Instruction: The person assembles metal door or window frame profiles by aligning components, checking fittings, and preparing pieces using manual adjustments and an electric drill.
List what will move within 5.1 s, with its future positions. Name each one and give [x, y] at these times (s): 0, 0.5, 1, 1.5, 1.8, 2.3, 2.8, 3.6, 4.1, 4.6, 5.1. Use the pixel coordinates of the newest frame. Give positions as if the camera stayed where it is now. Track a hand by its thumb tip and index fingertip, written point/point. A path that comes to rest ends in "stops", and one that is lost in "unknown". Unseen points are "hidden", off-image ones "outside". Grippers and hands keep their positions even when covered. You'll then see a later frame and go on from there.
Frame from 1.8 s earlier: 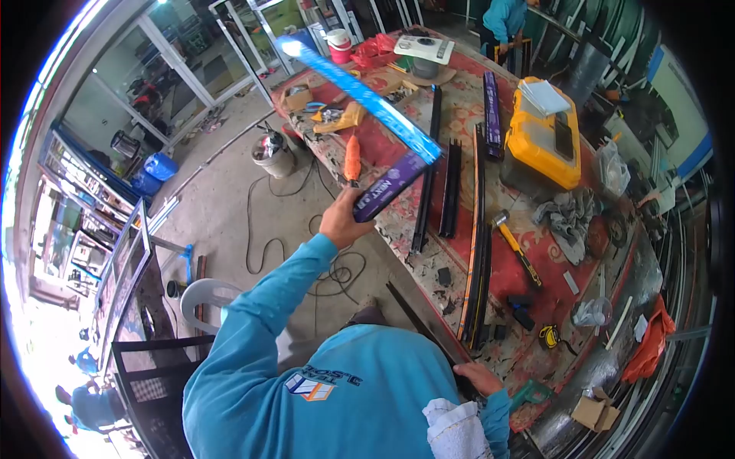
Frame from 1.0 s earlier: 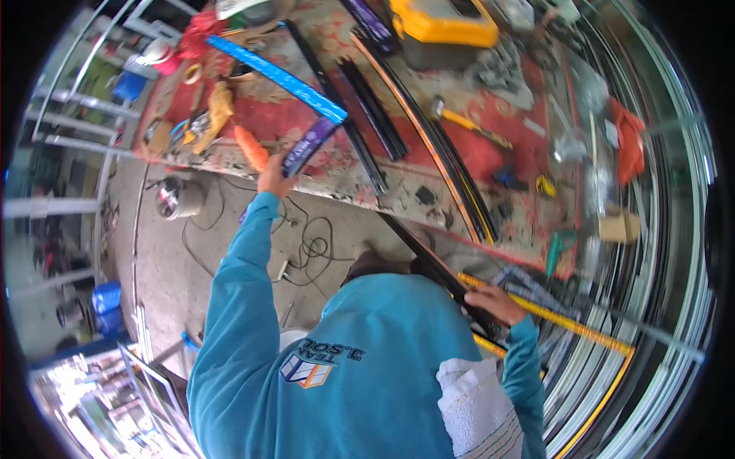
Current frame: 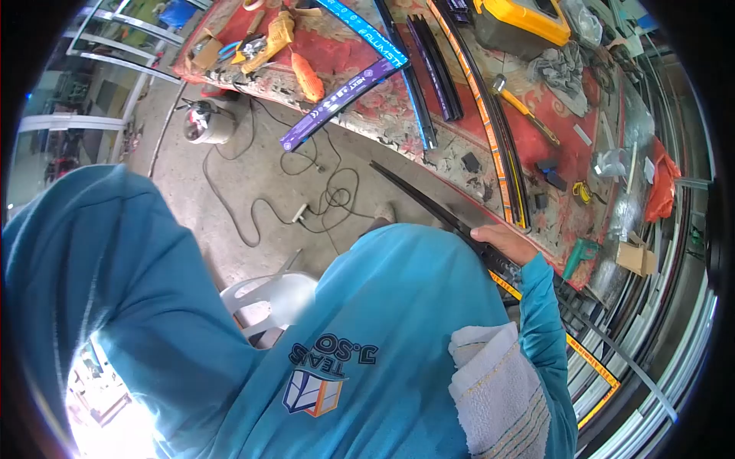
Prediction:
black metal profile with orange tape: [457, 227] [498, 232] [508, 242] [494, 234] [493, 228] [486, 226] [437, 203] [472, 218] [489, 233] [502, 240] [510, 232]
small black plastic block: [471, 163] [471, 163] [471, 163] [471, 163] [471, 163] [471, 163] [471, 162] [555, 208] [549, 216] [557, 218] [557, 218]
black plastic end fitting: [527, 201] [527, 201] [527, 201] [527, 201] [527, 201] [527, 201] [527, 201] [527, 201] [527, 201] [529, 205] [556, 216]
left hand: [195, 94]/[189, 78] [304, 59]/[293, 27] [490, 114]/[483, 66] [524, 182]/[516, 120] [528, 203]/[516, 134] [481, 243]/[470, 190] [454, 220]/[436, 195] [490, 225]/[477, 204] [502, 234]/[499, 218] [513, 244]/[511, 228] [519, 251]/[503, 220]
right hand: [474, 233]/[468, 242] [512, 240]/[503, 249] [515, 244]/[506, 259] [504, 239]/[494, 234] [505, 228]/[493, 229] [491, 206]/[483, 221] [472, 169]/[484, 155] [551, 207]/[561, 204] [547, 220]/[563, 209] [537, 215]/[537, 195] [559, 234]/[559, 205]

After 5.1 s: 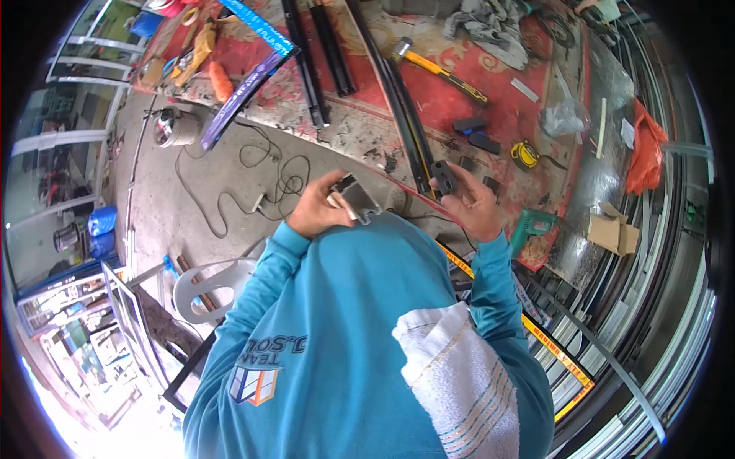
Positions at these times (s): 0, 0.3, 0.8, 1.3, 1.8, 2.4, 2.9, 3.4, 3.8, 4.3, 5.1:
black metal profile with orange tape: [354, 200] [348, 204] [319, 203] [313, 208] [319, 212] [275, 210] [260, 239] [281, 244] [289, 239] [293, 232] [295, 225]
black plastic end fitting: [443, 177] [403, 195] [352, 212] [362, 220] [371, 220] [273, 166] [265, 221] [297, 238] [313, 238] [328, 223] [329, 198]
left hand: [357, 220]/[353, 188] [352, 228]/[349, 187] [338, 226]/[330, 188] [343, 237]/[332, 202] [349, 238]/[337, 205] [285, 208]/[294, 179] [258, 210]/[293, 218] [284, 215]/[306, 234] [306, 214]/[323, 233] [321, 206]/[323, 225] [319, 192]/[333, 210]
right hand: [444, 198]/[446, 163] [411, 221]/[399, 182] [361, 228]/[362, 200] [374, 238]/[373, 206] [381, 236]/[376, 208] [273, 185]/[295, 163] [289, 220]/[261, 201] [342, 230]/[298, 213] [342, 244]/[311, 216] [338, 227]/[319, 207] [336, 227]/[337, 185]

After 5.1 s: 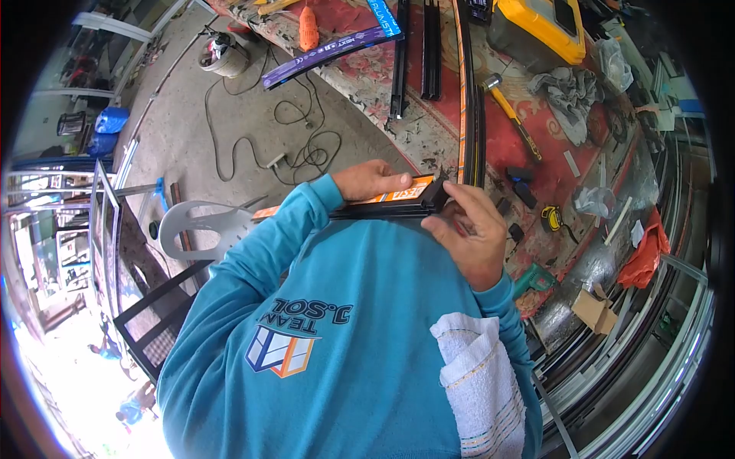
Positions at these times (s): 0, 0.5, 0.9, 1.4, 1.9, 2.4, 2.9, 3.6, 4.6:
black metal profile with orange tape: [373, 203] [368, 206] [373, 202] [375, 202] [383, 197] [399, 179] [371, 183] [400, 199] [401, 199]
left hand: [411, 182]/[398, 202] [411, 184]/[398, 204] [417, 181]/[402, 202] [409, 178]/[390, 199] [416, 167]/[407, 193] [418, 192]/[413, 177] [406, 146]/[398, 168] [446, 180]/[424, 198] [450, 196]/[421, 192]
right hand: [428, 223]/[447, 186] [431, 216]/[441, 188] [437, 212]/[444, 186] [433, 216]/[434, 193] [423, 219]/[443, 169] [442, 180]/[451, 147] [482, 196]/[483, 189] [498, 187]/[502, 184] [490, 207]/[486, 195]

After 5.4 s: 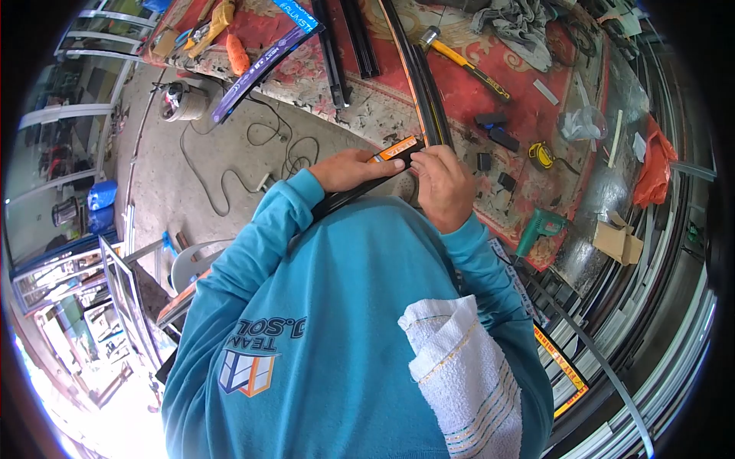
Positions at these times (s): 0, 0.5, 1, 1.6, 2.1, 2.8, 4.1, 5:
black metal profile with orange tape: [350, 190] [347, 194] [347, 183] [358, 176] [385, 180] [367, 176] [362, 170] [357, 176]
green electric drill: [540, 227] [540, 227] [540, 227] [540, 227] [547, 222] [539, 268] [439, 217] [470, 225]
left hand: [400, 165]/[373, 175] [396, 160]/[366, 171] [378, 149]/[375, 172] [381, 150]/[379, 167] [386, 189]/[397, 173] [398, 143]/[392, 162] [400, 156]/[377, 155] [389, 158]/[380, 173]
right hand: [418, 165]/[418, 157] [408, 163]/[407, 156] [453, 150]/[457, 145] [510, 202]/[515, 198] [527, 212]/[560, 229] [532, 282]/[539, 268] [414, 237]/[458, 204] [457, 253]/[482, 209]

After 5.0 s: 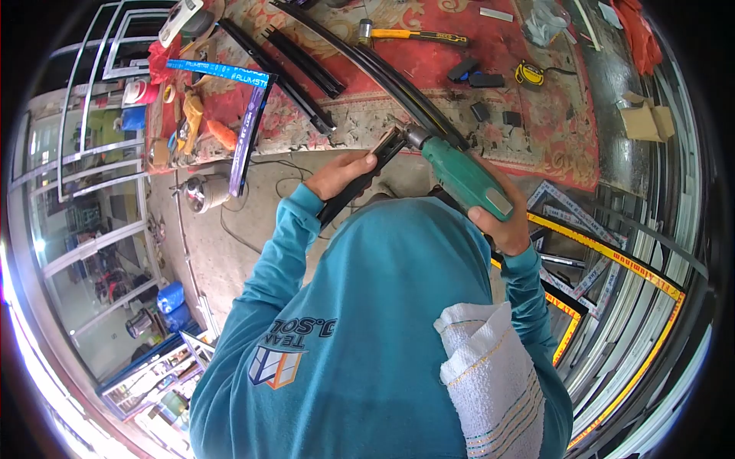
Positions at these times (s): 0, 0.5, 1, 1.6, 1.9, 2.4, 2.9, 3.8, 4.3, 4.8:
black metal profile with orange tape: [356, 186] [362, 191] [364, 194] [351, 204] [360, 204] [359, 202] [320, 210] [338, 171] [346, 167] [328, 144]
green electric drill: [463, 178] [458, 175] [465, 171] [575, 142] [566, 135] [568, 135] [562, 147] stops
left hand: [372, 156]/[378, 173] [380, 163]/[380, 183] [385, 171]/[385, 176] [377, 186]/[379, 190] [370, 204]/[378, 200] [339, 212]/[375, 208] [279, 232]/[347, 215] [339, 157]/[359, 141] [365, 132]/[349, 121] [314, 109]/[325, 116]
right hand: [473, 211]/[478, 157] [469, 206]/[472, 155] [471, 201]/[478, 155] [555, 139]/[577, 143] [543, 135]/[581, 139] [548, 139]/[579, 135] [452, 128]/[466, 95] [357, 175]/[347, 148] [359, 128]/[346, 107] [322, 121]/[322, 103]

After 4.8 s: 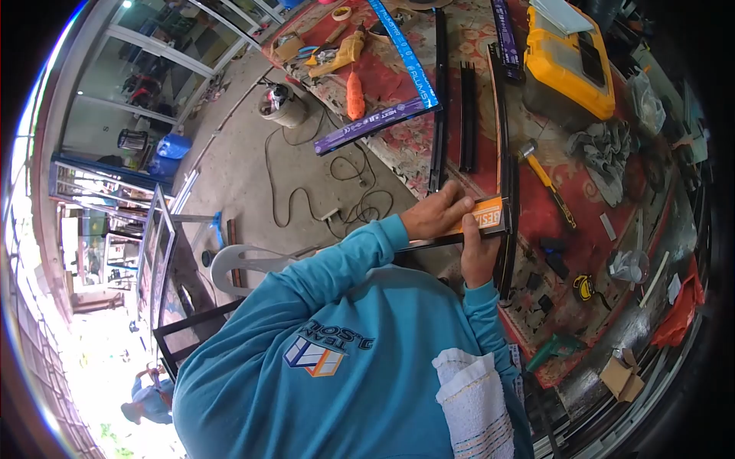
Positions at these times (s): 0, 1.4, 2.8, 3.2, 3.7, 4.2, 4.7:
L-shaped blue and purple frame section: [420, 103] [395, 104] [141, 233] [136, 175] [218, 226] [281, 199] [273, 197]
black metal profile with orange tape: [448, 229] [403, 181] [352, 197] [317, 170] [289, 181] [272, 190] [278, 202]
left hand: [466, 199]/[461, 203] [336, 75]/[331, 68] unknown
right hand: [466, 217]/[474, 200] [428, 172]/[440, 151] [335, 209]/[336, 177] [307, 181]/[308, 157] [284, 193]/[283, 171] [271, 206]/[261, 186] [308, 105]/[329, 85]

